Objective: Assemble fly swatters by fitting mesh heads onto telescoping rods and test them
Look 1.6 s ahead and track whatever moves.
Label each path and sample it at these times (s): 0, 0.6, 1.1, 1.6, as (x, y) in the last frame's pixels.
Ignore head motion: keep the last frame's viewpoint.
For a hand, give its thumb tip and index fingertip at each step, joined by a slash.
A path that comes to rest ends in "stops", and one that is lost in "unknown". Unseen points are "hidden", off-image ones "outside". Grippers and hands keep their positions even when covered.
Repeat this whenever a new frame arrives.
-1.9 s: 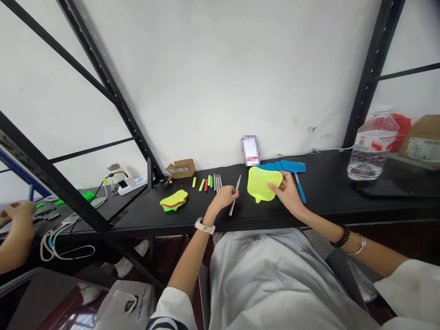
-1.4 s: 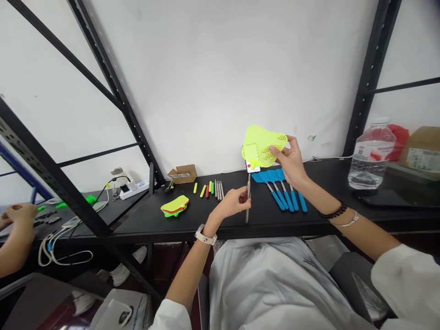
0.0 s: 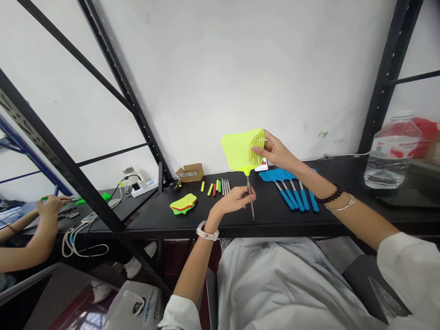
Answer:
left hand: (256, 196)/(256, 201) (251, 184)/(258, 190) (251, 183)/(256, 189) (251, 183)/(254, 189)

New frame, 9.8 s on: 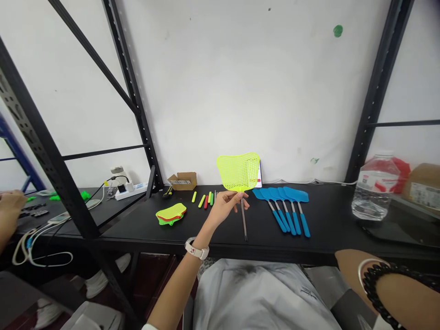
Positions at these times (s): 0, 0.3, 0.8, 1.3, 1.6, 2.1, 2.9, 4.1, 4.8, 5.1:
neon yellow mesh swatter head: (239, 172) (239, 171) (242, 174) (242, 172) (243, 173) (241, 173) (246, 171) (235, 189) stops
neon yellow handle grip: (201, 201) (201, 201) (201, 201) (201, 201) (201, 201) (201, 201) (201, 201) (201, 201) (217, 202) (225, 203)
left hand: (244, 192)/(249, 199) (243, 193)/(248, 198) (247, 199)/(252, 202) (247, 202)/(251, 204) (247, 202)/(251, 204) (247, 202)/(250, 206) (249, 210)/(251, 215) (202, 206)/(201, 206) (203, 207)/(201, 207) (201, 208)/(198, 205)

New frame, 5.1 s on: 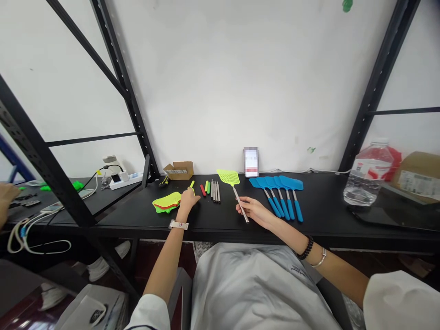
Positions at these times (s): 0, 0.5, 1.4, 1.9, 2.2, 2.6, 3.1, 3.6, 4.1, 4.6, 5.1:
neon yellow mesh swatter head: (228, 177) (246, 157) (291, 124) (284, 121) (278, 119) (273, 116) (262, 139) (257, 141) (260, 142) (262, 143) (259, 145)
silver telescoping rod: (241, 204) (249, 190) (269, 168) (266, 169) (265, 169) (263, 171) (257, 181) (255, 181) (257, 183) stops
neon yellow handle grip: (221, 191) (237, 191) (256, 204) (256, 205) (257, 207) (257, 207) (255, 208) stops
left hand: (197, 197)/(194, 194) (231, 199)/(236, 192) (256, 216)/(257, 213) (260, 211)/(257, 216) (261, 213)/(257, 217) (261, 213)/(257, 218) (260, 213)/(256, 217) (259, 212)/(256, 214) (260, 202)/(260, 207) (259, 204)/(258, 209) (253, 191)/(255, 177)
right hand: (239, 202)/(237, 201) (248, 188)/(245, 184) (268, 170)/(265, 164) (266, 171)/(262, 165) (264, 172)/(260, 166) (264, 174)/(259, 168) (257, 180)/(250, 176) (255, 183)/(245, 179) (260, 177)/(251, 174) (259, 179)/(253, 180) (257, 180)/(250, 181)

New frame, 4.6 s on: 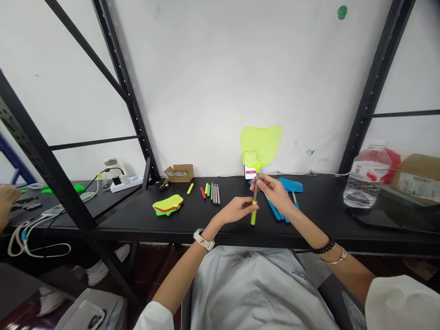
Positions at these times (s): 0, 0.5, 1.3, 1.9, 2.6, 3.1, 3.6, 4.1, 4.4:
neon yellow mesh swatter head: (261, 146) (258, 148) (244, 152) (216, 159) (211, 166) (212, 168) (180, 165) (142, 169) (141, 166)
silver telescoping rod: (256, 187) (255, 188) (249, 192) (236, 195) (235, 197) (231, 200) (210, 205) (211, 219) (224, 222)
neon yellow handle grip: (254, 213) (253, 213) (251, 214) (248, 216) (256, 225) (250, 235) (247, 256) (284, 275) (316, 285)
left hand: (259, 207)/(258, 212) (252, 193)/(254, 180) (249, 185)/(256, 180) (235, 177)/(245, 178) (225, 176)/(231, 186) (224, 176)/(224, 187) (191, 169)/(190, 178) (156, 173)/(158, 179) (154, 171)/(157, 179)
right hand: (258, 182)/(252, 183) (256, 183)/(249, 184) (250, 188)/(241, 191) (241, 201)/(236, 206) (240, 200)/(239, 208) (236, 205)/(239, 210) (227, 224)/(231, 228) (254, 245)/(260, 255) (279, 251)/(287, 265)

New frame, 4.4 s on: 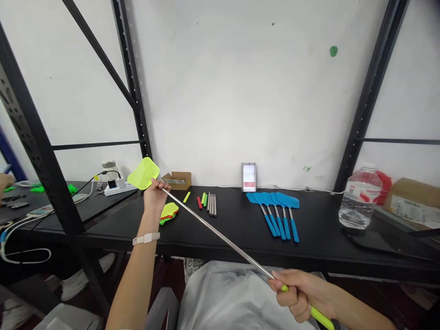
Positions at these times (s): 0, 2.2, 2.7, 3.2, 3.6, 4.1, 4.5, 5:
neon yellow mesh swatter head: (144, 173) (200, 182) (197, 179) (198, 177) (210, 182) (212, 181) (214, 180) (219, 173)
silver telescoping rod: (220, 236) (276, 256) (278, 259) (263, 274) (265, 275) (266, 272) (268, 272) (275, 268)
left hand: (154, 178)/(156, 186) (206, 186)/(216, 187) (207, 184)/(215, 189) (206, 182)/(210, 193) (220, 189)/(228, 198) (218, 186)/(232, 190) (221, 187)/(236, 190) (227, 183)/(242, 186)

